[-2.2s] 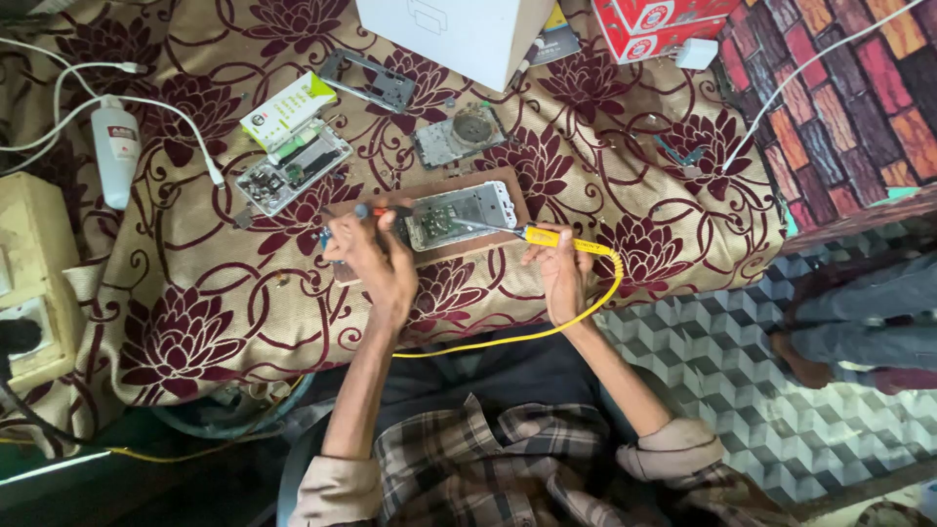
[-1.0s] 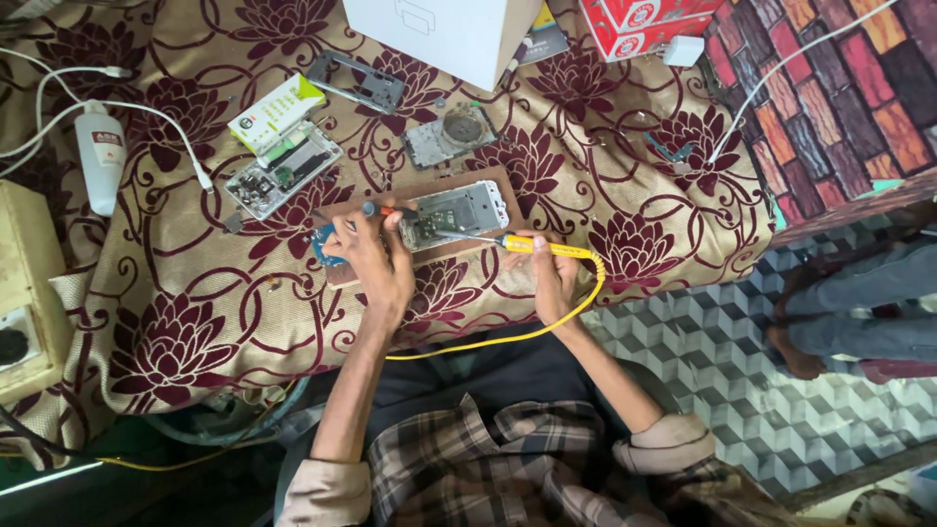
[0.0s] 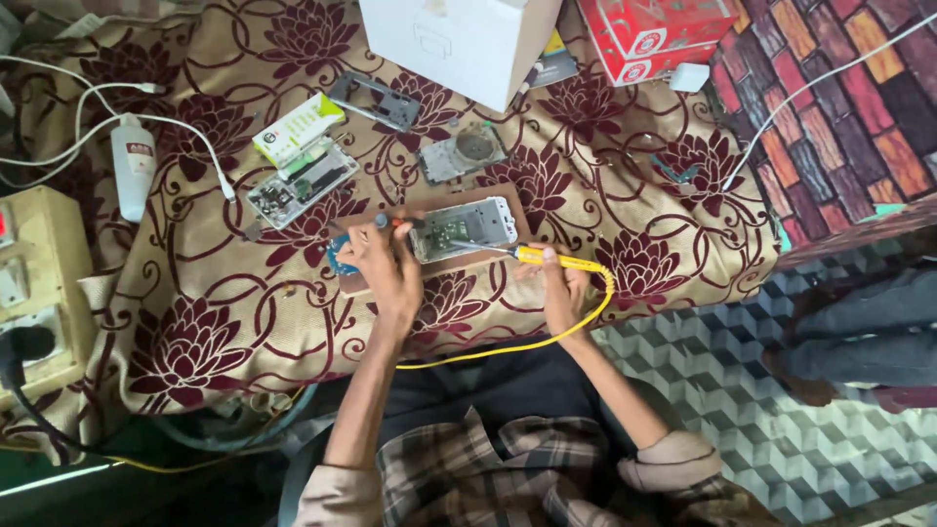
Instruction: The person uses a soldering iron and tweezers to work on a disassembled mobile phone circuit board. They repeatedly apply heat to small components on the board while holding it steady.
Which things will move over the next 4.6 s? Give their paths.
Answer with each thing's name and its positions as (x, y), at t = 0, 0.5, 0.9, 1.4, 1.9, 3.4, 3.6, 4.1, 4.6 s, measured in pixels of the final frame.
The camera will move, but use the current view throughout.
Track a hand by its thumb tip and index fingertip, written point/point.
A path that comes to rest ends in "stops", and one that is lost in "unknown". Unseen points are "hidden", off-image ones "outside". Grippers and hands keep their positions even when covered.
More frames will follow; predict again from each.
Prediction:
yellow soldering iron: (533, 256) (534, 256) (547, 255) (543, 258) (546, 256) (514, 255) (510, 238) (513, 253) (518, 284)
orange screwdriver with blue cap: (394, 222) (407, 227) (384, 229) (408, 230) (393, 228) (419, 227) (420, 231) (420, 236) (411, 238)
left hand: (398, 234)/(398, 223) (405, 244)/(401, 230) (392, 232)/(396, 222) (410, 243)/(408, 232) (400, 233)/(401, 224) (418, 243)/(414, 226) (422, 247)/(416, 229) (423, 249)/(415, 234) (414, 248)/(422, 238)
right hand: (549, 251)/(528, 249) (550, 252)/(530, 250) (568, 249)/(545, 246) (560, 251)/(540, 250) (565, 254)/(542, 249) (498, 246)/(514, 255) (494, 226)/(516, 243) (494, 245)/(509, 247) (509, 274)/(517, 286)

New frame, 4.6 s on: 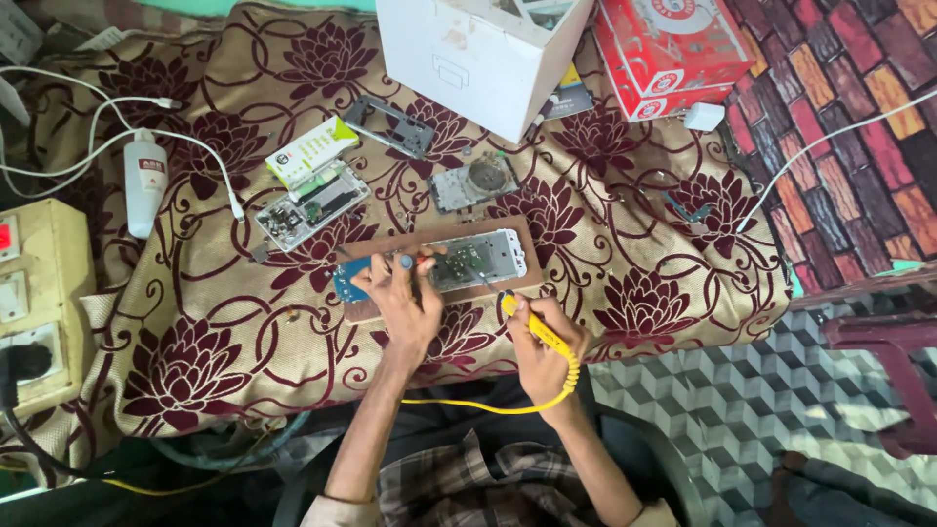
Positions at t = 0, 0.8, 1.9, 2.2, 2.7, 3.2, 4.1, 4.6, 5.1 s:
yellow soldering iron: (524, 316) (536, 296) (491, 178) (504, 180) (481, 170) (503, 178) (520, 186) (552, 199) (592, 240)
left hand: (420, 272)/(428, 263) (420, 274)/(426, 259) (430, 262)/(424, 250) (431, 259)/(431, 246) (420, 264)/(425, 255) (422, 264)/(427, 253) (421, 265)/(422, 256) (419, 263)/(421, 255) (412, 255)/(418, 255)
right hand: (515, 306)/(523, 318) (540, 288)/(533, 289) (473, 179)/(489, 186) (489, 172)/(490, 178) (465, 163)/(476, 184) (490, 165)/(499, 185) (515, 164)/(511, 182) (560, 175)/(552, 184) (617, 224)/(587, 231)

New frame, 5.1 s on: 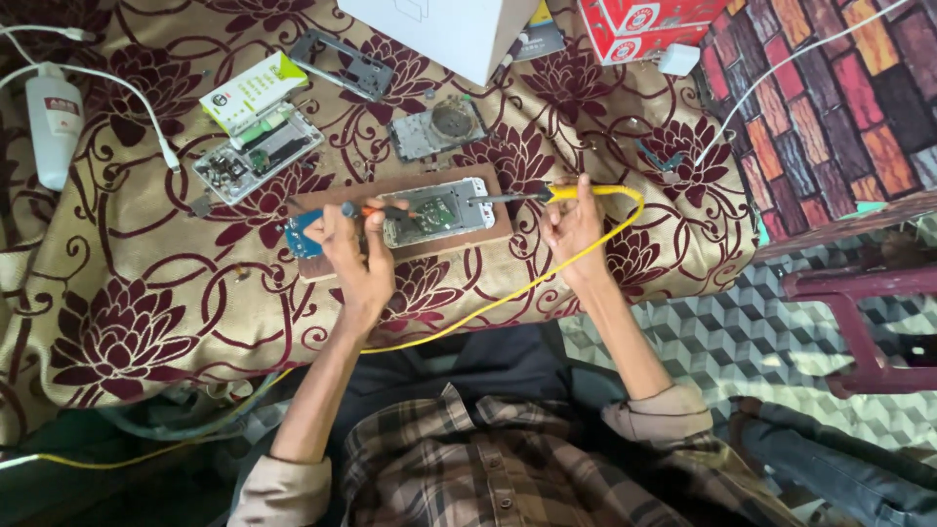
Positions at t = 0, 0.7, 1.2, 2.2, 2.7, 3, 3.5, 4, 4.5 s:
yellow soldering iron: (564, 193) (539, 218) (538, 224) (546, 224) (542, 220) stops
left hand: (375, 209)/(381, 210) (372, 216)/(377, 214) (368, 219)/(376, 212) (379, 224)/(384, 213) (376, 218)/(383, 207) (375, 216)/(383, 203) (375, 213)/(380, 204) (376, 215)/(370, 194) (379, 219)/(375, 203)
right hand: (589, 176)/(559, 185) (557, 212)/(539, 211) (555, 219)/(541, 217) (561, 220)/(554, 222) (558, 215)/(551, 220) (560, 212)/(548, 217) (561, 211)/(554, 217) stops

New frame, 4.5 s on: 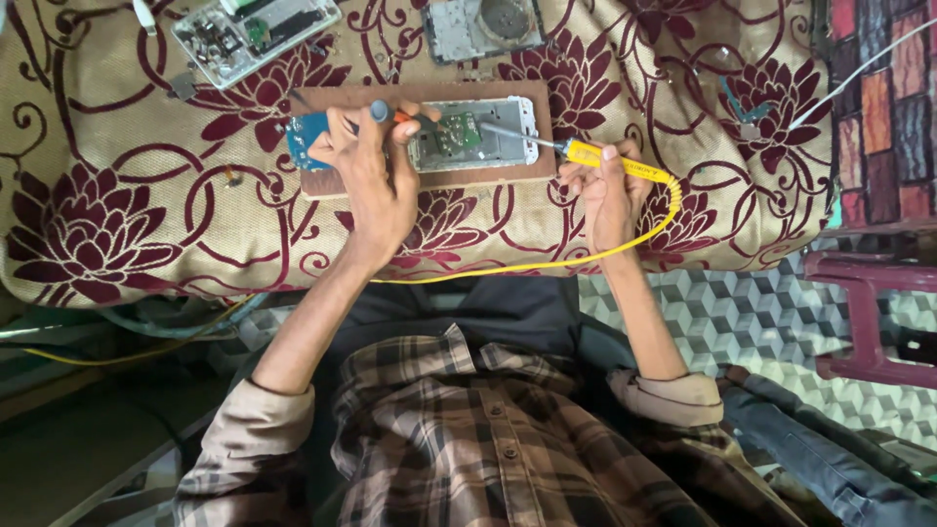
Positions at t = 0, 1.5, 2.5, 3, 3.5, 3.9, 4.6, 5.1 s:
yellow soldering iron: (586, 154) (586, 161) (584, 166) (584, 167) (590, 167) stops
left hand: (397, 132)/(395, 112) (399, 131)/(400, 115) (401, 131)/(405, 114) (398, 134)/(402, 116) (405, 135)/(408, 122) (403, 135)/(404, 120) (403, 137)/(406, 119) (407, 139)/(412, 126)
right hand: (612, 149)/(596, 157) (611, 154)/(596, 159) (605, 160)/(601, 170) (607, 162)/(596, 166) (616, 162)/(610, 168) (608, 163)/(603, 169) (609, 163)/(604, 171) (616, 167)/(612, 173)

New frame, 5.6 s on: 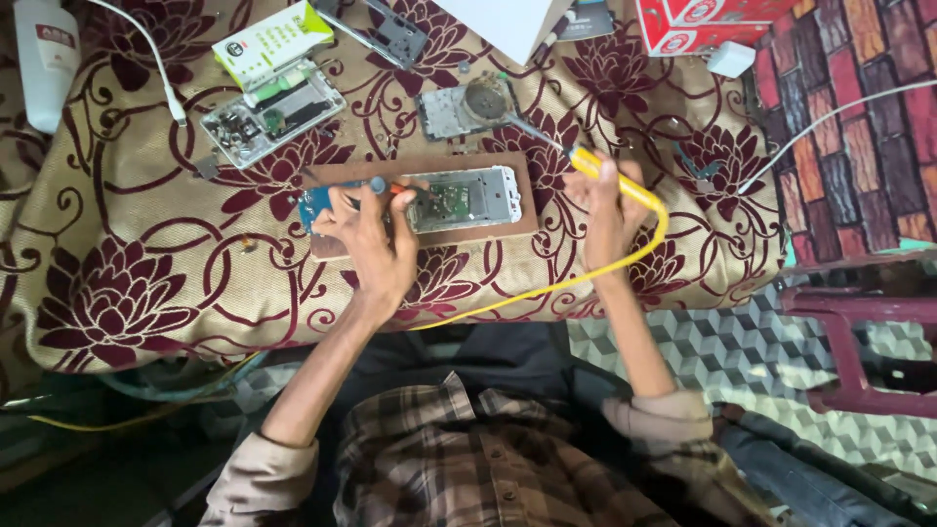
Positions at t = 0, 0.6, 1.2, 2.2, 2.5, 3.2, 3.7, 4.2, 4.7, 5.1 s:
yellow soldering iron: (589, 162) (567, 118) (573, 117) (556, 120) (553, 120) (592, 194) (566, 191) (565, 192) (545, 178) (535, 198)
orange screwdriver with blue cap: (394, 189) (408, 192) (418, 191) (430, 183) (427, 185) (398, 174) (384, 180) (378, 175) (376, 170) (373, 189)
left hand: (398, 201)/(395, 191) (411, 205)/(407, 206) (418, 208)/(411, 203) (427, 201)/(426, 199) (423, 202)/(422, 201) (400, 184)/(407, 175) (390, 186)/(397, 186) (385, 187)/(385, 176) (376, 189)/(379, 174) (370, 196)/(378, 189)
right hand: (609, 165)/(594, 159) (575, 113)/(563, 119) (581, 109)/(579, 120) (563, 116)/(553, 117) (555, 119)/(551, 111) (630, 195)/(592, 183) (598, 184)/(566, 188) (599, 185)/(564, 197) (566, 180)/(544, 173) (565, 198)/(534, 190)

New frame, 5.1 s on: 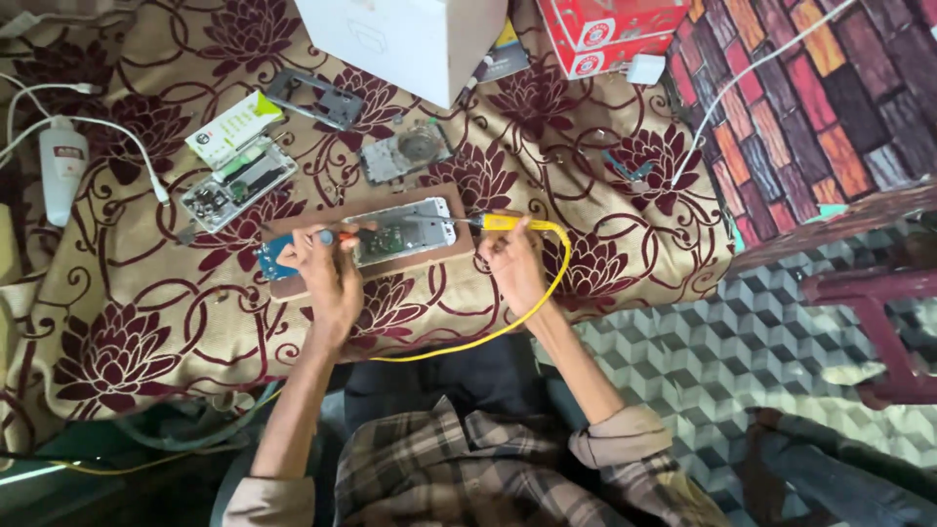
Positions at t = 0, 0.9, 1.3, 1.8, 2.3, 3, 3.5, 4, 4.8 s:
yellow soldering iron: (499, 222) (522, 219) (524, 242) (524, 245) (523, 234) (477, 259) (455, 249) stops
orange screwdriver with blue cap: (343, 236) (339, 237) (350, 239) (357, 245) (316, 260) (275, 255) (269, 251) (279, 249) (308, 250)
blue phone circuit board: (275, 258) (275, 258) (275, 258) (275, 258) (285, 245) (297, 253) stops
left hand: (342, 242)/(346, 235) (346, 240)/(352, 234) (358, 247)/(359, 240) (363, 250)/(366, 248) (325, 255)/(324, 251) (284, 256)/(295, 252) (281, 256)/(282, 260) (289, 258)/(286, 255) (311, 262)/(313, 255)
right hand: (527, 218)/(498, 215) (544, 208)/(520, 211) (547, 232)/(528, 234) (549, 233)/(527, 236) (555, 232)/(524, 225) (497, 265)/(485, 252) (472, 253)/(461, 241) (483, 244)/(465, 246) (471, 240)/(462, 245)

